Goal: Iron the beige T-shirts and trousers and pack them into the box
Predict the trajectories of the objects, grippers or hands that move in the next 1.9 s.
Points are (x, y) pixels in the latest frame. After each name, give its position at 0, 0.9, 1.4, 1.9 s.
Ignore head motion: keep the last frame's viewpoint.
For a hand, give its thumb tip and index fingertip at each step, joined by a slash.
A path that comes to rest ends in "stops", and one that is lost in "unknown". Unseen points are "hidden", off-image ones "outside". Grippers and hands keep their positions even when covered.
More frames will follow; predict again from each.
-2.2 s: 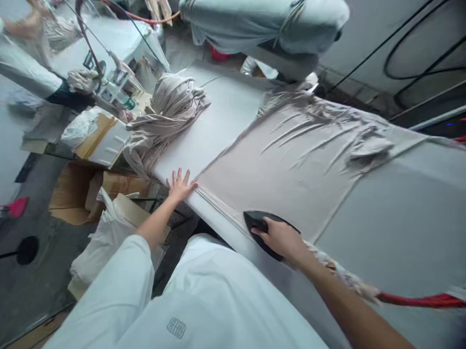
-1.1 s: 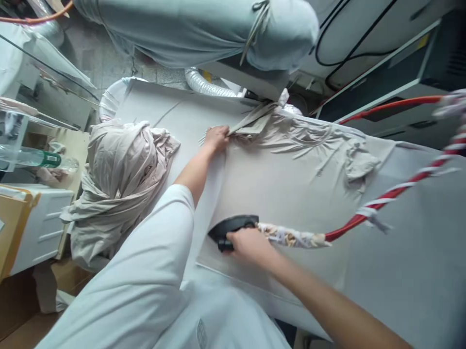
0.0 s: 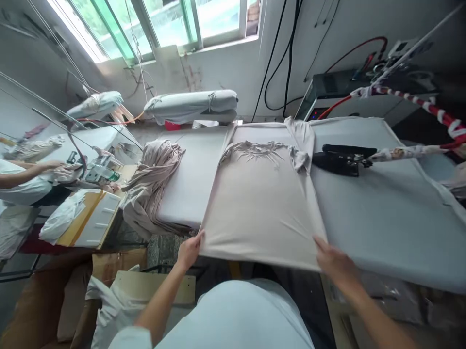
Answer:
black steam iron with red hose: (341, 161) (341, 161) (335, 157) (290, 190)
beige long-sleeved T-shirt: (262, 199) (288, 203) (287, 204) (267, 203)
left hand: (198, 241)/(203, 232) (270, 173)/(265, 182) (295, 179)/(281, 177) unknown
right hand: (321, 252)/(314, 238) (332, 183)/(334, 191) (326, 160)/(335, 157) (282, 186)/(291, 189)

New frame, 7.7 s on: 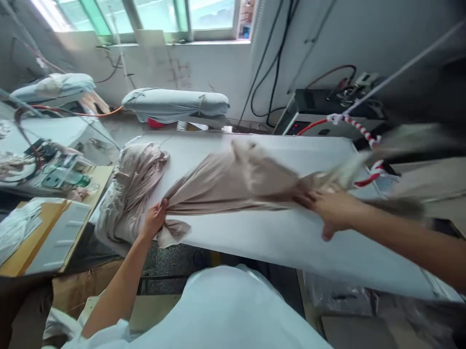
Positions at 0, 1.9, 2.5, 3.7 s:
black steam iron with red hose: hidden (295, 189) (295, 189) (248, 191)
beige long-sleeved T-shirt: (233, 182) (291, 209) (296, 157) (203, 208)
left hand: (171, 200)/(170, 210) (337, 178)/(334, 176) (236, 201)/(240, 191) (198, 190)/(190, 194)

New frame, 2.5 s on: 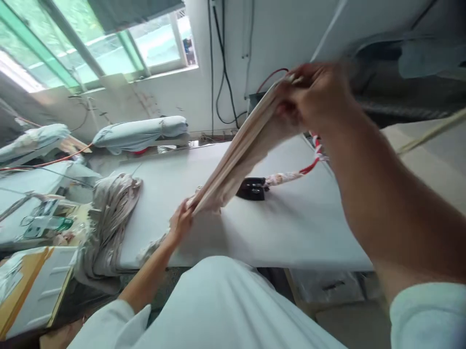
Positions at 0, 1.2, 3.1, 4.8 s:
black steam iron with red hose: (252, 189) (210, 204) (285, 210) (285, 210)
beige long-sleeved T-shirt: (233, 165) (178, 228) (214, 194) (207, 74)
left hand: (192, 216)/(194, 206) (169, 211)/(164, 216) (203, 193)/(199, 182) (113, 98)/(114, 97)

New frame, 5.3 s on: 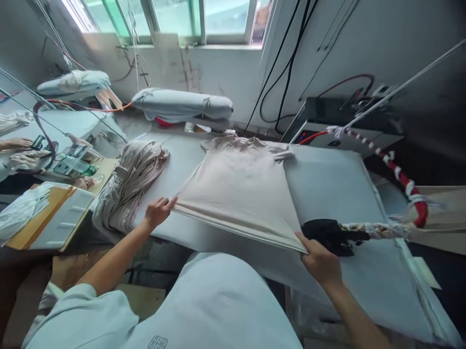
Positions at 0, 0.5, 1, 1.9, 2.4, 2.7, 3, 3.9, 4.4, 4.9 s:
black steam iron with red hose: (326, 237) (292, 238) (261, 239) (210, 155) (200, 180) (300, 196) (278, 215) (317, 203) stops
beige long-sleeved T-shirt: (240, 192) (240, 194) (247, 187) (226, 172) (228, 172) (237, 195) (235, 194) (235, 220) (232, 243) (249, 229)
left hand: (171, 209)/(179, 200) (264, 234)/(263, 217) (183, 220)/(170, 214) (200, 147)/(200, 147) (205, 151)/(202, 151) (185, 199)/(181, 205) (178, 218)/(177, 225) (164, 256)/(162, 264) (212, 250)/(222, 234) unknown

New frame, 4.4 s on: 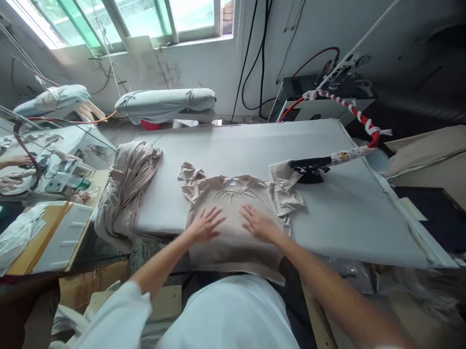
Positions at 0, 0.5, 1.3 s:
black steam iron with red hose: (309, 170) (309, 170) (260, 181)
beige long-sleeved T-shirt: (237, 221) (250, 207) (237, 205)
right hand: (245, 222)/(239, 211) (281, 185)/(283, 190) (251, 181)/(259, 183)

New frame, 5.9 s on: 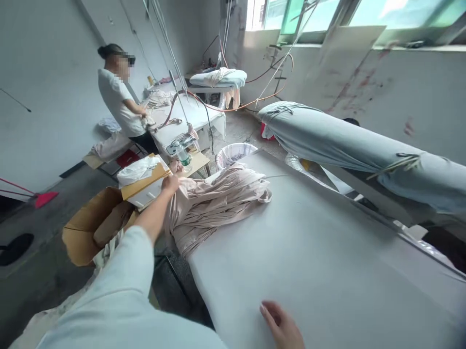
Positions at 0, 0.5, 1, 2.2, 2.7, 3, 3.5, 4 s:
beige long-sleeved T-shirt: (178, 199) outside (352, 331) outside outside outside (234, 286) (234, 286)
left hand: (192, 187)/(188, 185) (224, 304)/(239, 303) unknown

